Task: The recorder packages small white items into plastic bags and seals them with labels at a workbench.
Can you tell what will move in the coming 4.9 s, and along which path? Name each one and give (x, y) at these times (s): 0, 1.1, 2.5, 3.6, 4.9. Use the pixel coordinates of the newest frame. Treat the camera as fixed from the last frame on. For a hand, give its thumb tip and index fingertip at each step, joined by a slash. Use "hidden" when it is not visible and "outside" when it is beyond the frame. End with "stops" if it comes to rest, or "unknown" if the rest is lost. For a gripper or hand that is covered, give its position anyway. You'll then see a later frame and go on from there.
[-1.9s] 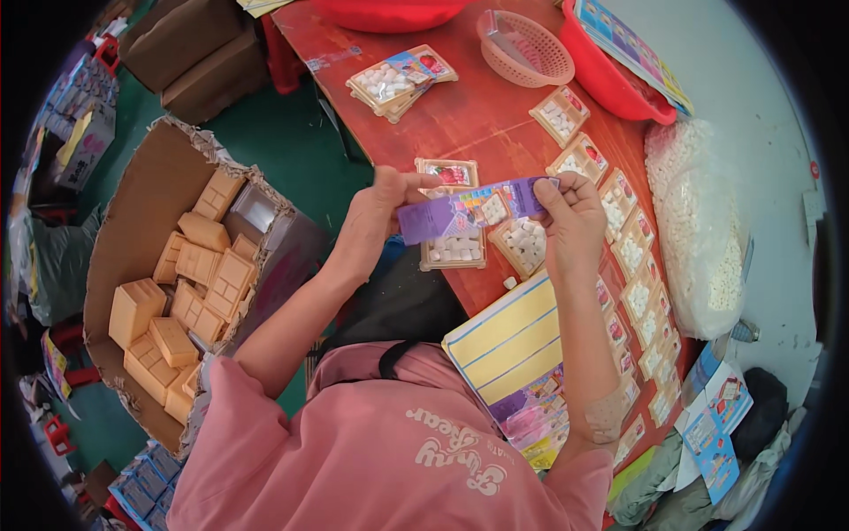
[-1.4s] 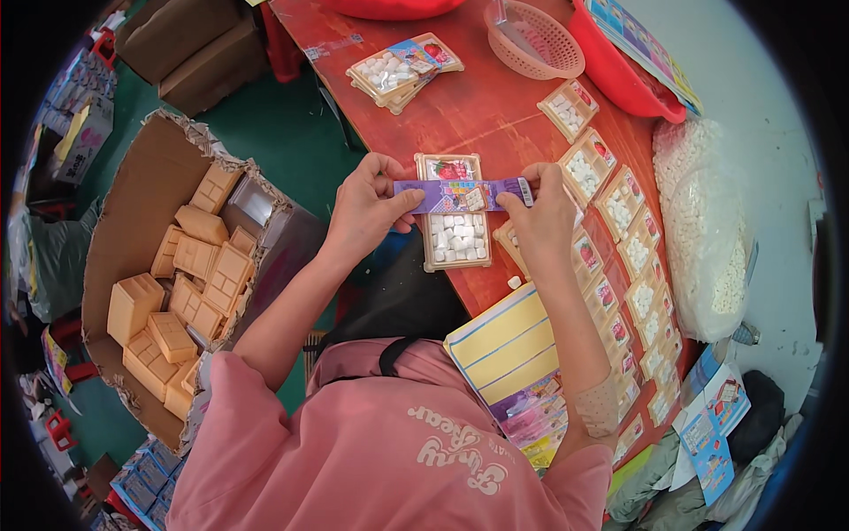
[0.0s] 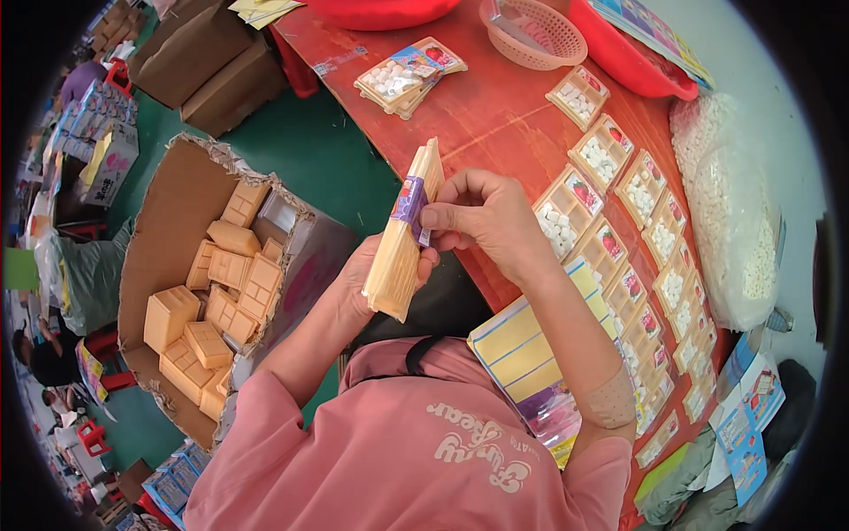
tan tray of white pieces: (405, 228) (414, 69) stops
tan tray of white pieces: (562, 215) (562, 215) (562, 215) (535, 185) (543, 190)
purple label strip: (411, 206) (427, 58) stops
purple label strip: (544, 398) (544, 398) (636, 441) (627, 263) hidden
yellow label backing sheet: (544, 358) (558, 351) (556, 385) (545, 379) (545, 379)
left hand: (406, 217)/(437, 220) (403, 35)/(397, 36) (602, 344)/(608, 336) (539, 233)/(551, 196) (567, 221)/(547, 172)
right hand: (423, 211)/(437, 204) (592, 330)/(599, 327) (689, 483)/(691, 491) (694, 268)/(708, 262) unknown

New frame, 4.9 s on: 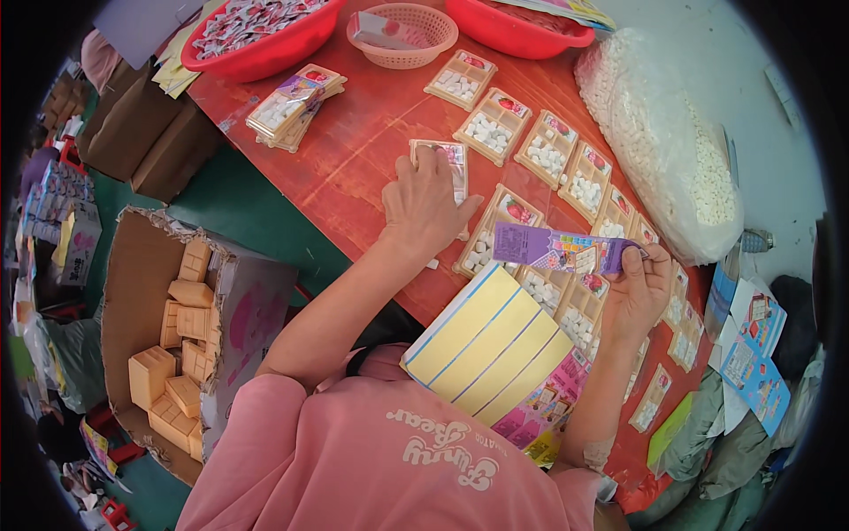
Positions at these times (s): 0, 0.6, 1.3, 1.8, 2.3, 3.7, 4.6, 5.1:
tan tray of white pieces: (440, 179) (374, 206) (374, 207) (342, 244) (339, 245) (308, 95) (289, 91) (289, 91)
purple label strip: hidden (478, 210) (387, 187) (354, 231) (349, 235) (309, 88) (300, 83) (300, 83)
yellow label backing sheet: (497, 358) (497, 358) (497, 358) (497, 358) (497, 358) (497, 358) (493, 370) (496, 376)
left hand: (470, 201)/(438, 161) (374, 201)/(336, 157) (345, 176)/(336, 163) (308, 220)/(304, 223) (318, 228)/(324, 232) (298, 63)/(292, 67) (538, 350)/(550, 337) (542, 340)/(542, 337)

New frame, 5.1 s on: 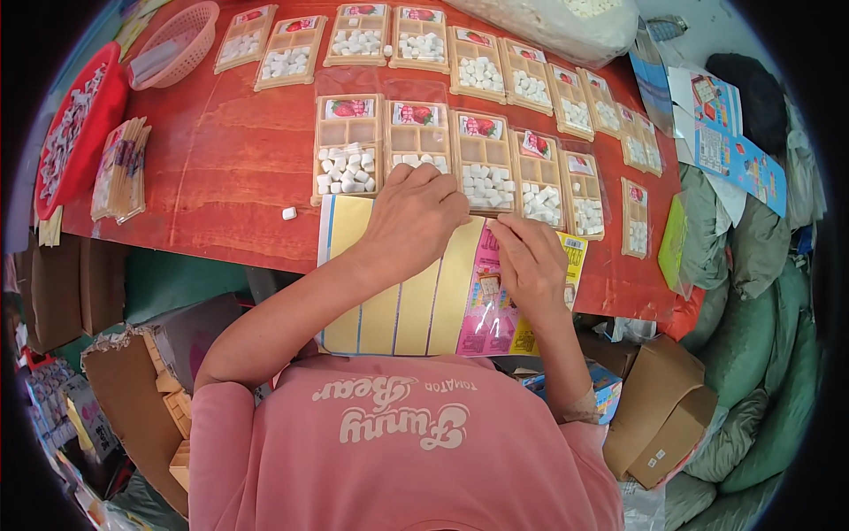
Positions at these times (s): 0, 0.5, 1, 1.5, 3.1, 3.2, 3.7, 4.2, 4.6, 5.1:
tan tray of white pieces: (348, 149) (348, 149) (351, 135) (321, 134) (291, 155) (291, 155) (232, 250) (226, 248) (251, 246) (137, 167)
pink label strip: (480, 292) (641, 247) (540, 210) (504, 225) (301, 136) (275, 156) (235, 233) (231, 230) (245, 228) (136, 150)
yellow label backing sheet: (440, 281) (469, 287) (446, 277) stops
left hand: (457, 219)/(454, 216) (466, 223)/(469, 209) (358, 183)/(367, 138) (342, 179)/(340, 145) (255, 156)/(239, 146) (229, 180)/(213, 174) (192, 264)/(198, 262) (187, 264)/(198, 257) (195, 254)/(219, 228) (107, 171)/(115, 165)
right hand: (505, 240)/(499, 224) (704, 276)/(701, 272) (611, 199)/(630, 191) (532, 199)/(556, 188) (335, 120)/(345, 83) (305, 136)/(310, 99) (238, 210)/(232, 178) (222, 210)/(223, 191) (201, 236)/(199, 225) (204, 167)/(201, 174)

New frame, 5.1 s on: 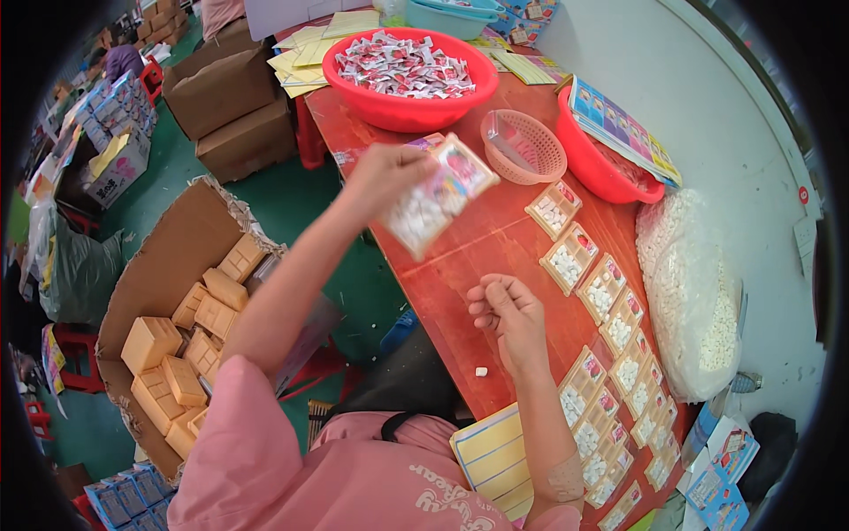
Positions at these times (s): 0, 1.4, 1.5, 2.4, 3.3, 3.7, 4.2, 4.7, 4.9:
tan tray of white pieces: (438, 194) (457, 245) (457, 245) (457, 245) (457, 245) (470, 228) (417, 169) stops
pink label strip: (448, 182) (468, 238) (468, 238) (468, 238) (468, 238) (478, 228) (455, 196) (431, 164) (431, 164)
pink label strip: (534, 515) (534, 515) (539, 513) (531, 513) (599, 492) (582, 448) (557, 456) (568, 442) (574, 482)
left hand: (433, 171)/(431, 169) (556, 472)/(559, 470) (559, 470)/(562, 467) (563, 475)/(566, 471) (531, 310)/(531, 271) (458, 248)/(449, 210) (428, 140)/(418, 133) (577, 220)/(583, 206) (560, 217)/(562, 202)
right hand: (495, 283)/(483, 279) (570, 499)/(579, 492) (568, 495)/(579, 486) (565, 490)/(572, 483) (637, 506)/(630, 511) (630, 456)/(629, 461) (611, 451)/(615, 455) (622, 447)/(625, 451) (624, 453)/(628, 456)

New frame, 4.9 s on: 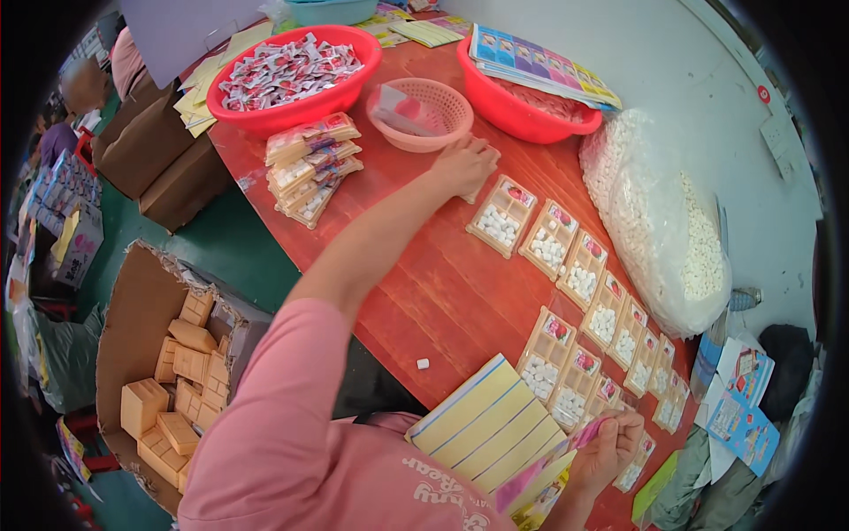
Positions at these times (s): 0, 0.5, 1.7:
tan tray of white pieces: (472, 173) (399, 279) (365, 312)
pink label strip: (550, 465) (454, 449) (372, 301)
left hand: (491, 172)/(492, 156) (413, 274)/(404, 227) (331, 290)/(321, 290)
right hand: (610, 419)/(617, 420) (509, 373)/(535, 346) (401, 300)/(421, 285)

